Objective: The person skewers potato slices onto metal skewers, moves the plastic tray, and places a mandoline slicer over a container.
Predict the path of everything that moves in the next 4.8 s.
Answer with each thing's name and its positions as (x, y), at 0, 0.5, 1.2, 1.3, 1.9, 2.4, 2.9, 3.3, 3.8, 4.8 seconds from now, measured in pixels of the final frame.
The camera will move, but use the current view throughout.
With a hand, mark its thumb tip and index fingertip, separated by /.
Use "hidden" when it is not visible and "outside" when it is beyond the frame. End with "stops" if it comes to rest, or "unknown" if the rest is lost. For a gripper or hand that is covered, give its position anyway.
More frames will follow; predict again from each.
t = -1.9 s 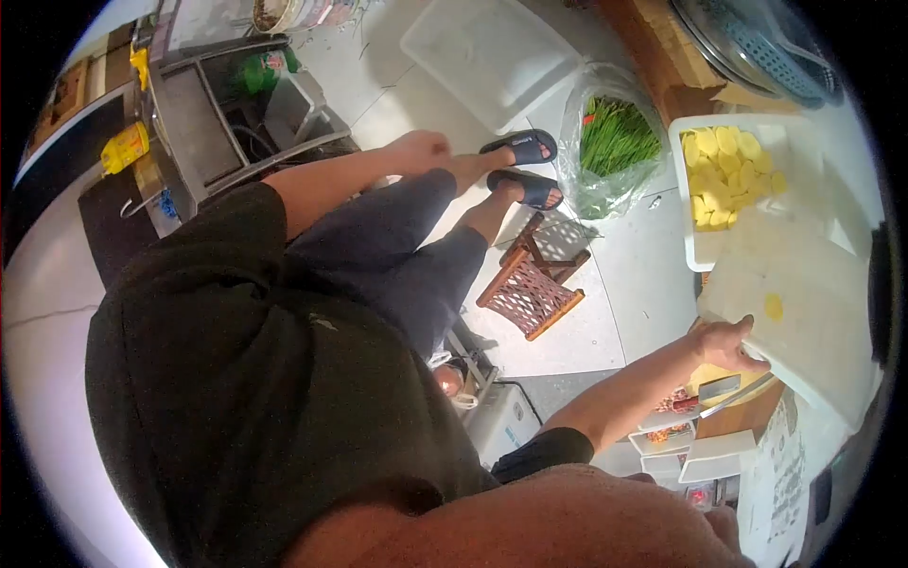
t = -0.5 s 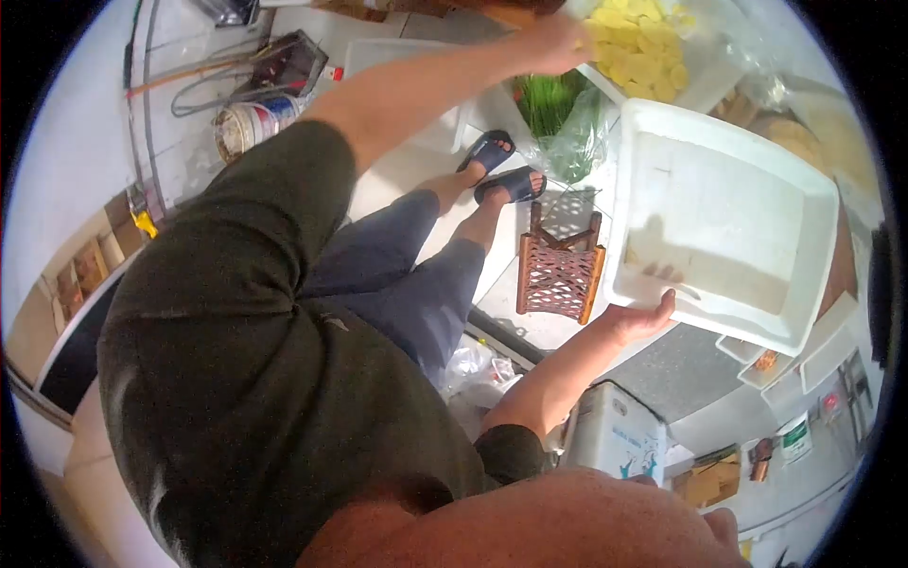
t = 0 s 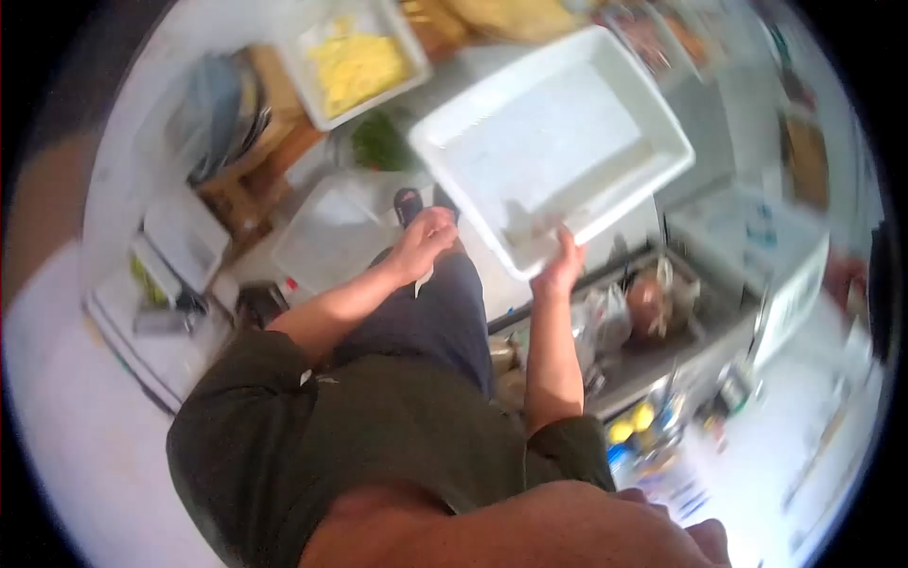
empty white plastic tub: (550, 149) (624, 257) (723, 272) (733, 263) (759, 217) (782, 220) (787, 229) (791, 211) (792, 196) (778, 186)
clear bottle with white cap: hidden (783, 376) (783, 376) (783, 376) (783, 376) (790, 372) (759, 442) (743, 462) (759, 455) (759, 455)
gray square paper slip: hidden (752, 375) (752, 375) (752, 375) (752, 375) (752, 375) (752, 375) (752, 375) (753, 370) (780, 311)
left hand: (453, 226)/(453, 225) (560, 278)/(564, 275) (716, 266)/(709, 262) (727, 252)/(719, 246) (788, 164)/(783, 170) (815, 177)/(809, 177) (822, 187)/(817, 187) (825, 174)/(818, 173) (817, 161)/(810, 160) (803, 144)/(797, 144)
right hand: (561, 230)/(569, 215) (597, 361)/(612, 350) (623, 458)/(627, 452) (638, 460)/(642, 456) (783, 397)/(776, 402) (813, 372)/(806, 388) (776, 450)/(770, 456) (755, 471)/(747, 477) (766, 380)/(760, 392) (788, 300)/(786, 302)

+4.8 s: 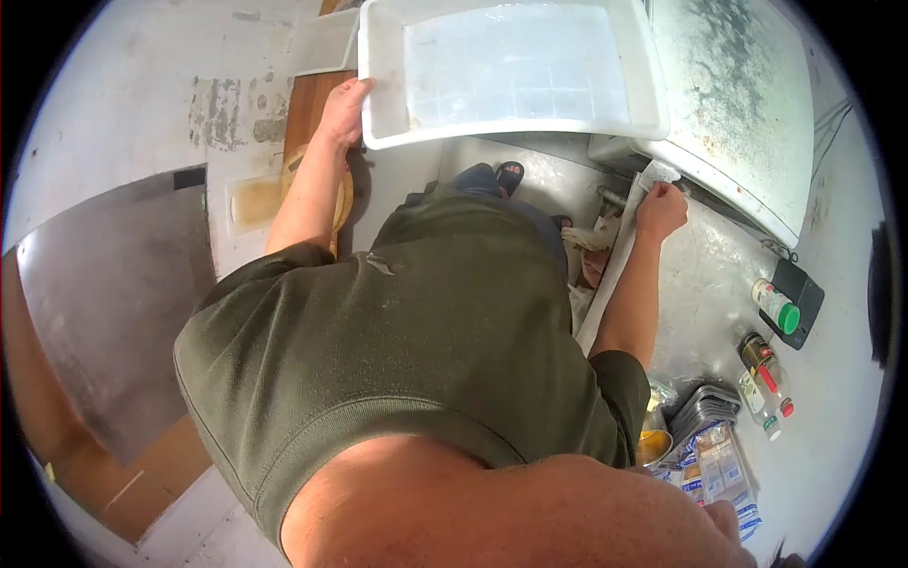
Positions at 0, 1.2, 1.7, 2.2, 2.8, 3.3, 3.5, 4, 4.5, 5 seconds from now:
empty white plastic tub: (511, 68) (670, 280) (676, 291) stops
white printed paper label: (657, 175) (535, 418) (483, 414) (478, 452) (465, 452) (460, 470) (450, 473) (508, 506) (519, 484) hidden
blue bag of enoki mushrooms: (636, 389) (636, 389) (640, 389) (655, 375) (654, 444) (634, 484) (633, 485) (624, 478) stops
left hand: (373, 83)/(382, 84) (710, 213)/(729, 193) (604, 435)/(639, 422) (635, 399)/(655, 388) (632, 459)/(660, 453) (623, 485)/(636, 480) (620, 485)/(638, 479) (503, 522)/(518, 524) (535, 498)/(528, 497) (453, 545)/(441, 539)
right hand: (658, 186)/(659, 190) (535, 420)/(542, 422) (485, 418)/(490, 418) (480, 460)/(484, 455) (462, 459)/(469, 457) (461, 473)/(465, 473) (451, 474)/(455, 474) (505, 507)/(513, 505) (494, 500)/(500, 502) (446, 531)/(452, 532)

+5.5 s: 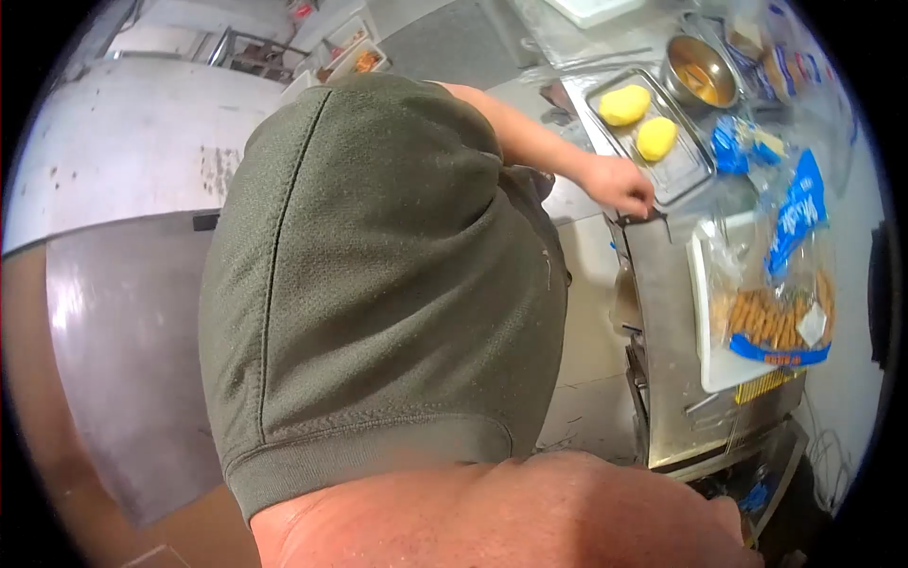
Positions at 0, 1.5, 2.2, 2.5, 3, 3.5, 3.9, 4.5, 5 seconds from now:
wire grill basket: (752, 412) (752, 412) (752, 412) (752, 412) (771, 420) (750, 478) (723, 492) stops
metal vegetable peeler: (702, 405) (702, 405) (702, 405) (702, 405) (702, 405) (702, 405) (714, 394) (728, 365) hidden
yellow mandoline slicer: (763, 385) (763, 385) (763, 385) (763, 385) (763, 385) (763, 385) (763, 385) (763, 385) (785, 389)
left hand: (639, 214)/(640, 209) (563, 76)/(548, 88) (512, 68)/(505, 74) (533, 133)/(522, 133) (591, 196)/(578, 191) (608, 275)/(603, 265) (695, 431)/(702, 419) (721, 414)/(735, 404) (760, 409)/(774, 377)
right hand: (602, 421)/(603, 432) (611, 179)/(638, 198) (716, 396)/(716, 419) (719, 413)/(718, 433) (722, 414)/(719, 423) (689, 484)/(685, 494) (672, 484)/(667, 493) (671, 475)/(668, 482) (667, 477)/(671, 481)

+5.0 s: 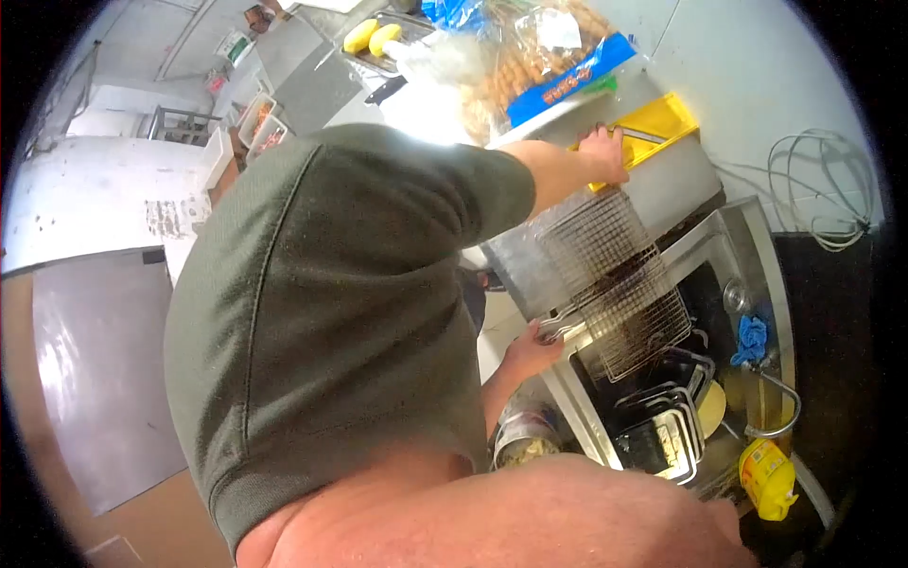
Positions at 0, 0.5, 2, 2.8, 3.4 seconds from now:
wire grill basket: (617, 281) (577, 249) hidden hidden hidden
yellow mandoline slicer: (643, 136) (602, 179) outside outside outside
left hand: (626, 178)/(614, 133) (540, 221)/(553, 150) (287, 10)/(275, 1) outside (292, 0)/outside
right hand: (537, 317)/(560, 331) (527, 290)/(553, 293) (349, 51)/(358, 41) (307, 28)/(324, 22) (311, 21)/(327, 16)

